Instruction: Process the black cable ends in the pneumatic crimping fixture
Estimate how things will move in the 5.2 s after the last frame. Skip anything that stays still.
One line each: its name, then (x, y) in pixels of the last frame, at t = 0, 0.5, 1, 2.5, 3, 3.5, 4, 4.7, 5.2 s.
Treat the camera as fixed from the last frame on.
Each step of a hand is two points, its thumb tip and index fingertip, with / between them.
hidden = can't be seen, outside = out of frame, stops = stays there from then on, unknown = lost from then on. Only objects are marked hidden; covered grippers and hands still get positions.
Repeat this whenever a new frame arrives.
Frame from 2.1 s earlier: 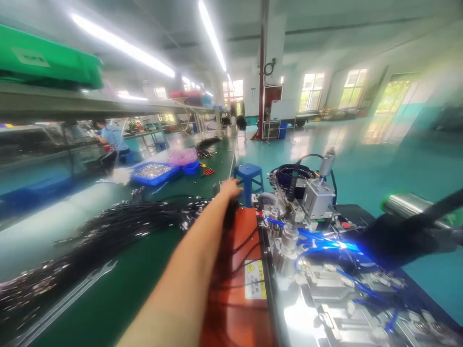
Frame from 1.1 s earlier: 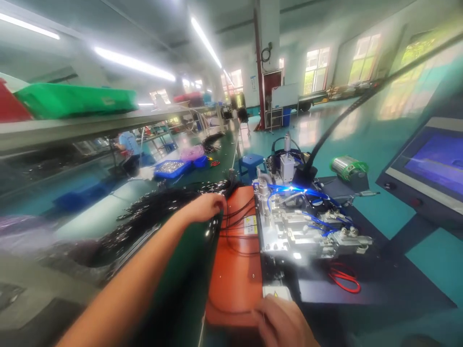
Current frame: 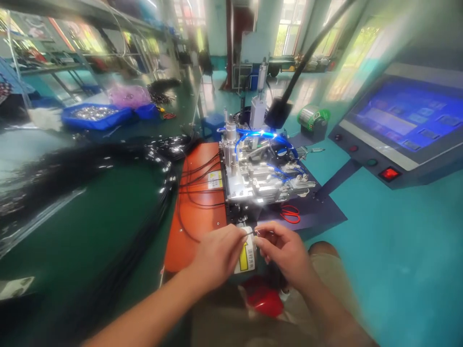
right hand: (256, 239)/(256, 234) (268, 239)/(263, 228) (268, 243)/(260, 230) (258, 230)/(256, 233) (257, 230)/(256, 234) (255, 226)/(254, 229) (252, 224)/(249, 227) (253, 227)/(252, 230) (255, 228)/(257, 233)

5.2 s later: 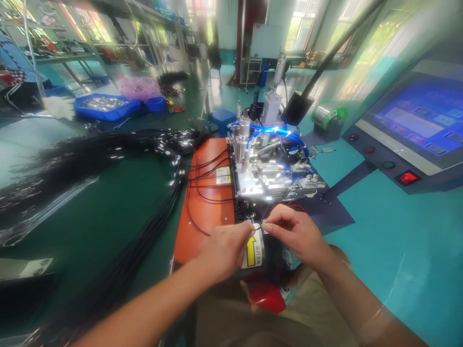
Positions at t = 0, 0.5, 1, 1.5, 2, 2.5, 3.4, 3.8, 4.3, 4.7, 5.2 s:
thin black cable: (201, 231) (202, 231) (196, 229) (196, 226) (199, 222) (199, 221) stops
small flat metal wire comb: hidden hidden (262, 221) (257, 217) (258, 214) (255, 213) hidden hidden hidden hidden hidden
left hand: (246, 238)/(251, 240) (252, 236)/(251, 240) (247, 228)/(248, 229) (245, 224)/(246, 225) (246, 218)/(246, 220) (243, 215)/(247, 217) (242, 214)/(248, 217) (243, 214)/(249, 215) (242, 212)/(248, 216) (242, 212)/(248, 216) (244, 216)/(251, 215)
right hand: (265, 225)/(267, 230) (259, 221)/(260, 228) (262, 223)/(261, 220) (263, 215)/(260, 221) (262, 211)/(264, 222) (259, 209)/(259, 218) stops

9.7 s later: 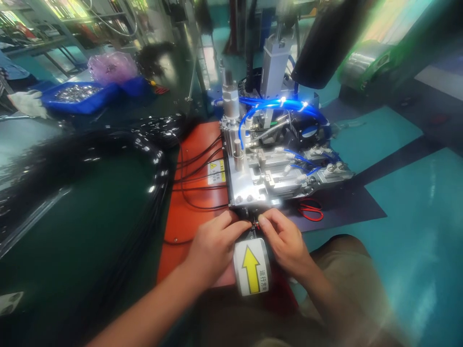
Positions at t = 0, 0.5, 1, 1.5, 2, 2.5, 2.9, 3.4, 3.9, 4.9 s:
right hand: (263, 219)/(261, 230) (262, 218)/(262, 229) (261, 218)/(262, 229) (263, 217)/(262, 227) (263, 220)/(262, 225) (263, 219)/(263, 226) (260, 219)/(262, 228) (261, 219)/(262, 229) (260, 218)/(260, 228) (262, 230)/(259, 234)

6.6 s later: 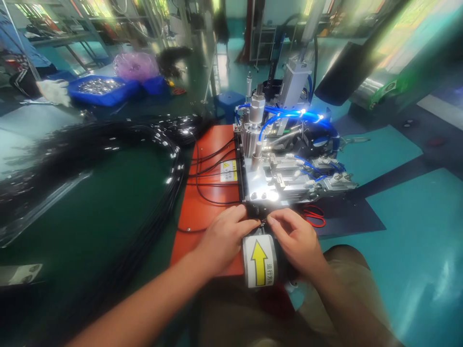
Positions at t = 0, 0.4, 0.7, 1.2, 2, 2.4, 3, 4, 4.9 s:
thin black cable: (197, 230) (197, 230) (197, 231) (195, 233) (193, 234) (191, 238) (220, 234) stops
thin black cable: hidden hidden hidden hidden hidden hidden (172, 227) (210, 206) (202, 247)
small flat metal wire comb: hidden hidden hidden hidden hidden (284, 231) hidden (263, 324) outside
left hand: (249, 228)/(260, 224) (250, 227)/(260, 224) (250, 228)/(260, 224) (240, 229)/(254, 226) (237, 226)/(246, 229) (242, 236)/(247, 237) (160, 227)/(149, 224) (236, 251)/(243, 237) (151, 197)/(145, 192)
right hand: (272, 219)/(269, 223) (271, 218)/(268, 223) (270, 216)/(269, 226) (270, 216)/(270, 228) (268, 215)/(268, 227) (285, 232)/(283, 244) (241, 285)/(237, 295) (235, 314)/(223, 286) outside

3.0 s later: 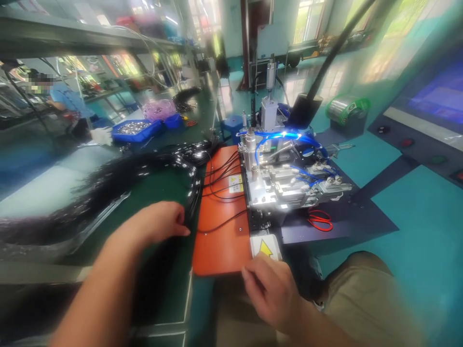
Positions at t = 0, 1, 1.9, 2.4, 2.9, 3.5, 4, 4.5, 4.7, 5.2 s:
thin black cable: (193, 231) (222, 209) (217, 242) (220, 241) (223, 214) (220, 226) (217, 231) stops
small flat metal wire comb: hidden (268, 300) (231, 339) (233, 340) (267, 310) (290, 242) (287, 237) stops
left hand: (184, 231)/(176, 228) (243, 242)/(250, 234) (177, 207)/(172, 204) (181, 217)/(173, 210) (238, 261)/(257, 248) (270, 249)/(276, 242) (269, 242)/(274, 240) (262, 240)/(271, 241) stops
right hand: (251, 274)/(248, 282) (247, 295)/(235, 268) (231, 335)/(217, 323) (234, 330)/(218, 316) (259, 302)/(243, 288) (282, 243)/(283, 244) (287, 248)/(290, 233) (294, 237)/(288, 235) (294, 232)/(287, 233) (297, 244)/(289, 234)

